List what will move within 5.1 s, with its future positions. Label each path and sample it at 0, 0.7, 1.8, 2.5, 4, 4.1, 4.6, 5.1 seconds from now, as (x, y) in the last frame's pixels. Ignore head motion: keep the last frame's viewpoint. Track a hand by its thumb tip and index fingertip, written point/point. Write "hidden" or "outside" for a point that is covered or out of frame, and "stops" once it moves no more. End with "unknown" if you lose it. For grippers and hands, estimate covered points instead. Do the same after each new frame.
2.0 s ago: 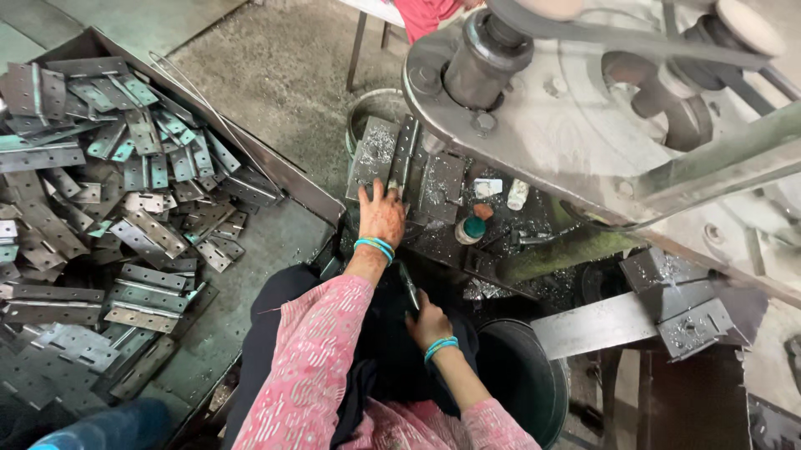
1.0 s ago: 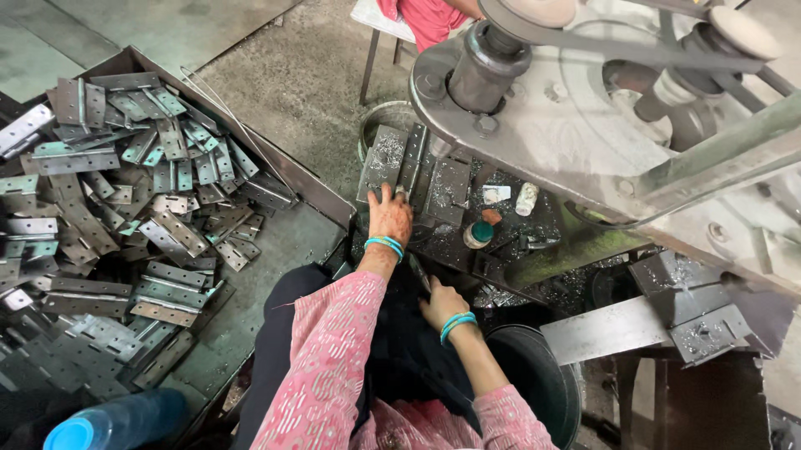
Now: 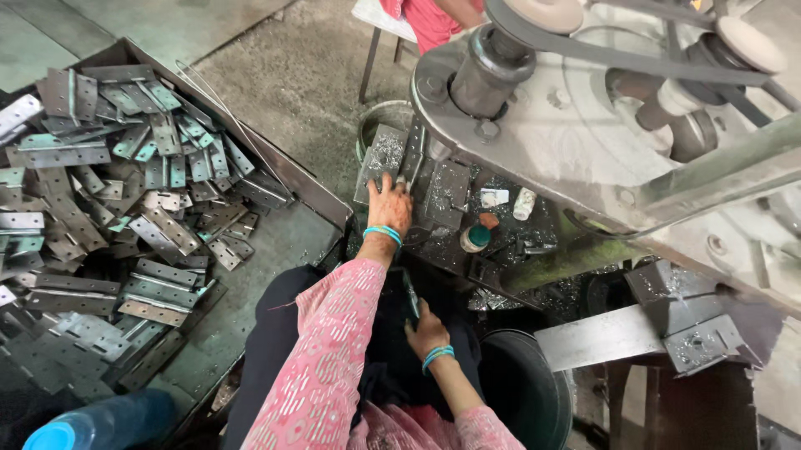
steel hinge with holes: (411, 162) (411, 170) (407, 207) (425, 215) (411, 185) (410, 184) (411, 182) (412, 176)
left hand: (408, 206)/(405, 198) (407, 201)/(405, 190) (392, 242)/(391, 231) (403, 209)/(402, 199) (405, 206)/(406, 192) (402, 206)/(404, 193) (404, 204)/(402, 197) (408, 195)/(407, 182)
right hand: (407, 322)/(422, 297) (407, 326)/(422, 300) (412, 311)/(424, 288) (442, 240)/(458, 219) (408, 321)/(422, 297) (406, 324)/(422, 301) (413, 309)/(425, 288) (410, 316)/(426, 292)

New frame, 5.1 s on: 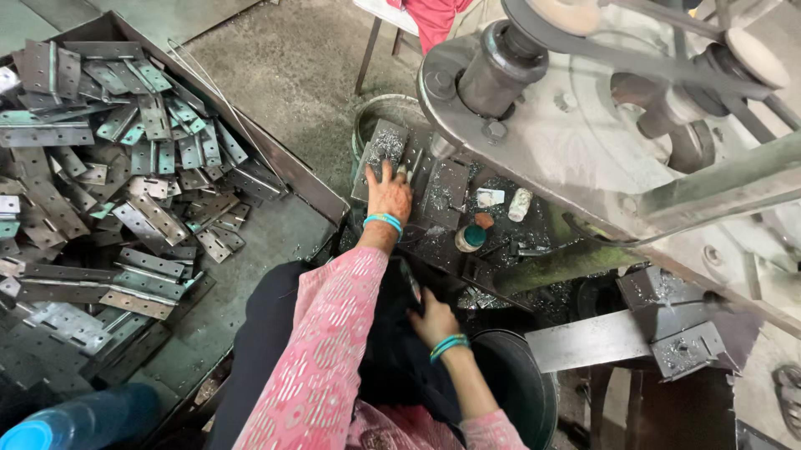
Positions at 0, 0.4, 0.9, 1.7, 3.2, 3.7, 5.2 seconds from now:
steel hinge with holes: (150, 225) (150, 225) (150, 225) (150, 225) (412, 204) (411, 188) (413, 178)
dark metal machine lever handle: (413, 285) (407, 300) (409, 292) (422, 282) (415, 278) stops
left hand: (410, 190)/(408, 176) (405, 190)/(402, 180) (409, 187)/(406, 180) (273, 213)/(266, 194) (410, 237)/(421, 216) (401, 217)/(402, 206) (408, 205)/(405, 194)

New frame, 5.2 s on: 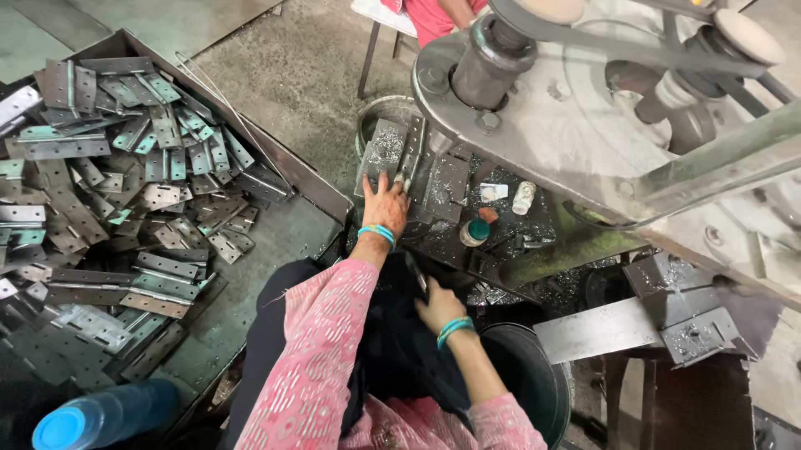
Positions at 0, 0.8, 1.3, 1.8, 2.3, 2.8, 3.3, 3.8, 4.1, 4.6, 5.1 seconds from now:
steel hinge with holes: (407, 172) (404, 162) (406, 163) (407, 154) (403, 190) (400, 196) (427, 203) (399, 193) (400, 184) (400, 182) (403, 173)
dark metal machine lever handle: (417, 276) (412, 281) (413, 283) (407, 297) (415, 270) (418, 276) (417, 274) (416, 279) (415, 282) (414, 286) (409, 292)
left hand: (405, 200)/(402, 190) (403, 184)/(400, 173) (401, 193)/(399, 184) (406, 184)/(403, 175) (394, 225)/(391, 216) (396, 220)/(400, 206) (403, 200)/(402, 183) (399, 216)/(396, 203) (396, 211)/(395, 200) (394, 205)/(395, 192) (397, 198)/(396, 182)
right hand: (417, 304)/(428, 284) (411, 305)/(422, 289) (410, 309)/(427, 282) (404, 316)/(418, 294) (415, 297)/(426, 277) (416, 299)/(428, 281) (448, 211)/(455, 202) (419, 218)/(415, 202) (415, 274)/(428, 231) (410, 311)/(425, 280) (404, 320)/(420, 294)

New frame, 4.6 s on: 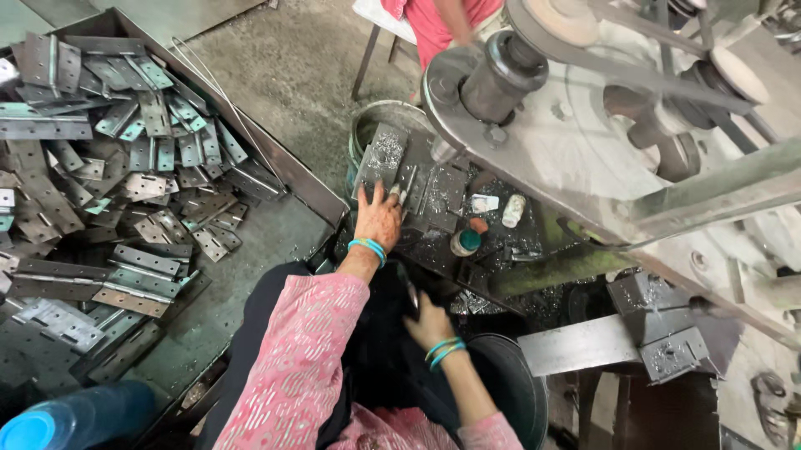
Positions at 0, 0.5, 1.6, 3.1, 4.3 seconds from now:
steel hinge with holes: (405, 188) (410, 179) (414, 157) hidden hidden
steel hinge with holes: hidden hidden hidden (210, 246) (233, 275)
dark metal machine lever handle: (411, 292) (405, 298) (406, 295) (386, 282) (377, 266)
left hand: (398, 210)/(398, 197) (400, 203)/(401, 187) (410, 188)/(407, 180) (246, 243)/(233, 223) (225, 276)/(213, 251)
right hand: (406, 318)/(422, 288) (398, 326)/(416, 301) (403, 322)/(417, 295) (396, 315)/(404, 287) (387, 297)/(392, 281)

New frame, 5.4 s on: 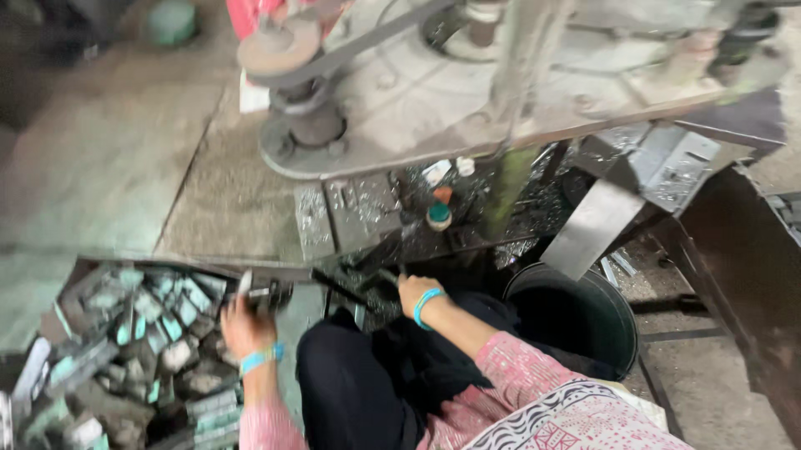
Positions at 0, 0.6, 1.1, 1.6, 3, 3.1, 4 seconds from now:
steel hinge with holes: (265, 295) (358, 207) (363, 198) (361, 194) (363, 190) (361, 189) (360, 181)
dark metal machine lever handle: (389, 278) (399, 272) (408, 274) (417, 279) (420, 280) (422, 283) (430, 298)
left hand: (262, 306)/(247, 279) (377, 244)/(381, 229) (375, 228)/(374, 221) (377, 222)/(366, 213) (369, 215)/(367, 207) (367, 211)/(365, 202) (374, 209)/(362, 196)
right hand: (409, 294)/(408, 283) (424, 295)/(417, 272) (429, 303)/(425, 271) (436, 309)/(435, 276) (433, 301)/(430, 272) (436, 306)/(435, 276) (438, 318)/(440, 290)

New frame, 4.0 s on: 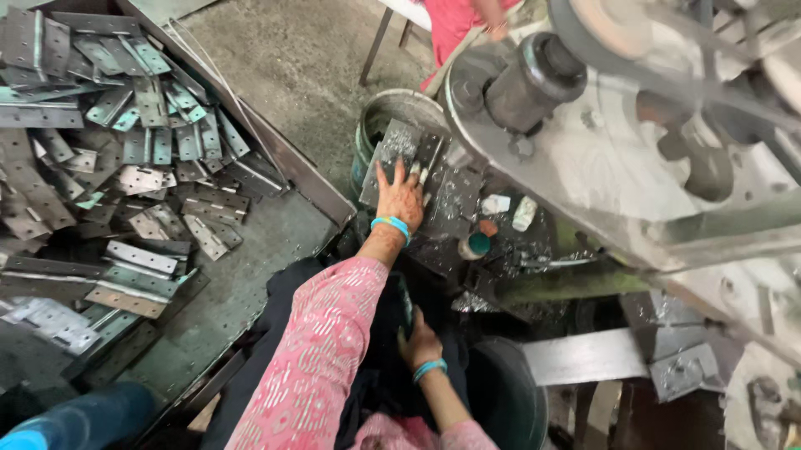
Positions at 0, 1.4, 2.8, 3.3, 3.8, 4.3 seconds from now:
steel hinge with holes: (428, 159) (437, 222) (416, 188) (420, 187) (421, 189) (423, 176)
dark metal machine lever handle: (407, 307) (422, 285) (420, 288) (417, 297) (411, 308) (413, 303)
left hand: (423, 196)/(418, 173) (409, 212)/(414, 193) (414, 214)/(410, 203) (414, 216)/(411, 208) (413, 217)/(411, 206) (418, 203)/(416, 193)
right hand: (399, 329)/(417, 304) (445, 246)/(472, 221) (419, 315)/(430, 290) (413, 319)/(428, 292) (404, 323)/(422, 299) (404, 327)/(421, 299)

